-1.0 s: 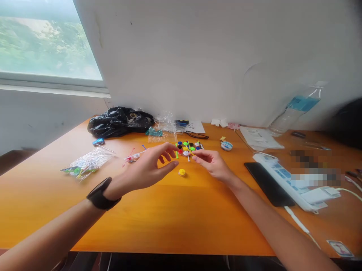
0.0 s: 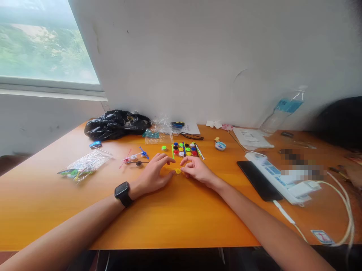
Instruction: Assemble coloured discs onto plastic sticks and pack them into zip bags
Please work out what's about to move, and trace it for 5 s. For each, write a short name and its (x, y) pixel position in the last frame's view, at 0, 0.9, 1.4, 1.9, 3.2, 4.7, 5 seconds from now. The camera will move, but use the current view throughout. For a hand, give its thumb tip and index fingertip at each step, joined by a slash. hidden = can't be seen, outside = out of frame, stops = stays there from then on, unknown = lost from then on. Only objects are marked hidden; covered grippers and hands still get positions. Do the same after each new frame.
green disc: (164, 148) (164, 148) (164, 148) (165, 147) (161, 154) (172, 161) (173, 164)
green plastic stick: (173, 151) (173, 151) (173, 151) (173, 151) hidden (175, 167) (173, 168)
left hand: (173, 170)/(176, 164) (177, 179)/(182, 168) (170, 162)/(173, 153) (161, 157)/(168, 147) (163, 156)/(166, 152) (179, 174)/(177, 159) (180, 173)/(180, 162)
right hand: (180, 169)/(182, 166) (180, 164)/(183, 165) (193, 148)/(192, 161) (188, 153)/(189, 161) (172, 153)/(170, 151) (186, 166)/(181, 166) (184, 170)/(181, 168)

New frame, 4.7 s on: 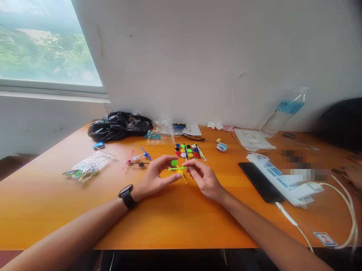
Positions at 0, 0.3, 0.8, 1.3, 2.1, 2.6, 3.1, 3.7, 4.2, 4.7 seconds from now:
green disc: (174, 163) (176, 165) (176, 169) (175, 171) (179, 169) (172, 161) (170, 157) (172, 156) (171, 160) (171, 161)
green plastic stick: (178, 169) (176, 169) (176, 171) (178, 171) (183, 166) (174, 160) (172, 158) (173, 156) (172, 161) (174, 157)
left hand: (181, 175)/(179, 160) (182, 174)/(182, 163) (180, 172)/(184, 167) (178, 172)/(183, 169) (180, 170)/(179, 166) (173, 161)/(171, 159) (171, 158)/(170, 155) (170, 157)/(170, 154) (170, 157)/(170, 163) (170, 158)/(169, 163)
right hand: (188, 168)/(183, 167) (186, 172)/(183, 170) (187, 172)/(184, 172) (187, 172)/(184, 173) (196, 172)/(188, 156) (200, 165)/(196, 177) (189, 166)/(191, 174) (187, 170)/(190, 176) (190, 170)/(184, 155) (204, 165)/(201, 180)

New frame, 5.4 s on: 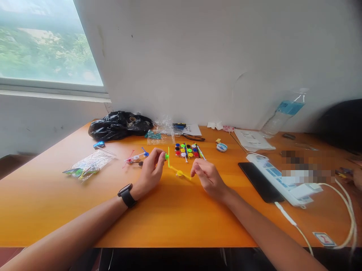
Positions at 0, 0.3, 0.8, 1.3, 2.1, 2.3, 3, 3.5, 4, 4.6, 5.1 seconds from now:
yellow disc: (179, 173) (179, 173) (180, 171) (171, 164) (160, 155) (161, 152) (153, 155) (149, 156) (145, 158) (146, 156) (147, 156)
yellow plastic stick: (180, 173) (180, 173) (182, 169) (168, 153) (161, 153) (163, 149) (154, 154) (150, 156) (145, 158) (143, 159) (149, 157)
green disc: (167, 157) (166, 154) (182, 167) (187, 164) (182, 167) (181, 165) (161, 158) (143, 158) (143, 160) (141, 159) (146, 158)
green plastic stick: (169, 157) (167, 154) (183, 168) (188, 165) (182, 170) (182, 167) (159, 158) (144, 159) stops
blue disc-and-stick toy: (146, 154) (146, 154) (146, 154) (146, 154) (146, 154) (146, 154) (147, 152) (143, 144) hidden hidden (144, 153)
left hand: (165, 154)/(165, 159) (165, 152)/(165, 157) (183, 178)/(183, 159) (174, 172)/(178, 169) (163, 163)/(166, 159) (165, 161)/(165, 152) (147, 160)/(146, 144) (150, 161)/(151, 148) (150, 162)/(154, 150) (150, 158)/(153, 154) (148, 162)/(150, 153)
right hand: (195, 165)/(194, 179) (190, 166)/(189, 171) (186, 170)/(184, 168) (189, 165)/(188, 166) (190, 174)/(185, 171) (188, 175)/(182, 169) (159, 167)/(157, 152) (146, 176)/(141, 156) (139, 177)/(144, 148) (140, 173)/(144, 149) (188, 152)/(191, 151)

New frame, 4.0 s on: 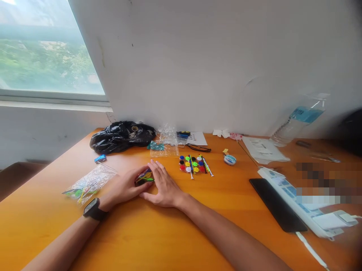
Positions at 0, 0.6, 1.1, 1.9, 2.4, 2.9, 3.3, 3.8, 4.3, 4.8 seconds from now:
blue plastic stick: (192, 165) (192, 165) (192, 165) (191, 168) (192, 168) (192, 165) (193, 155) (199, 146) (204, 146) (205, 143)
left hand: (152, 182)/(157, 167) (152, 178)/(155, 171) (151, 181)/(153, 169) (150, 180)/(151, 171) (150, 181)/(151, 171) (150, 182)/(151, 170) (146, 171)/(147, 157) (174, 153)/(177, 153) (179, 156)/(184, 158) (181, 151)/(183, 153)
right hand: (141, 198)/(147, 164) (142, 194)/(146, 166) (194, 168)/(196, 167) (195, 173)/(197, 171) (196, 173)/(196, 171) (198, 166)/(197, 167) (197, 153)/(199, 156) (203, 145)/(205, 145) (206, 142)/(211, 144) (210, 140)/(213, 142)

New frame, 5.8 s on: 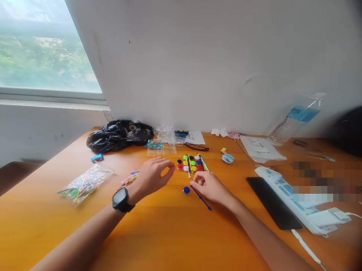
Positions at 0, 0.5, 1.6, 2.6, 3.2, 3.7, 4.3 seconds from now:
green disc: (145, 176) (145, 176) (145, 176) (145, 176) (145, 176) (145, 176) (151, 169)
green plastic stick: (144, 177) (144, 177) (144, 177) (144, 177) (144, 177) (144, 177) (152, 169)
empty clear zip bag: (162, 149) (162, 149) (166, 146) (168, 148) (169, 145) (143, 135) (141, 139)
left hand: (172, 168)/(173, 170) (154, 149)/(147, 152) (155, 135)/(153, 137) (168, 162)/(175, 130) (164, 157)/(174, 125) (143, 146)/(147, 119) (148, 148)/(152, 124)
right hand: (191, 183)/(195, 186) (193, 176)/(198, 181) (183, 146)/(180, 140) (178, 146)/(177, 134) (180, 145)/(180, 133) (161, 152)/(160, 151) (157, 166)/(157, 167)

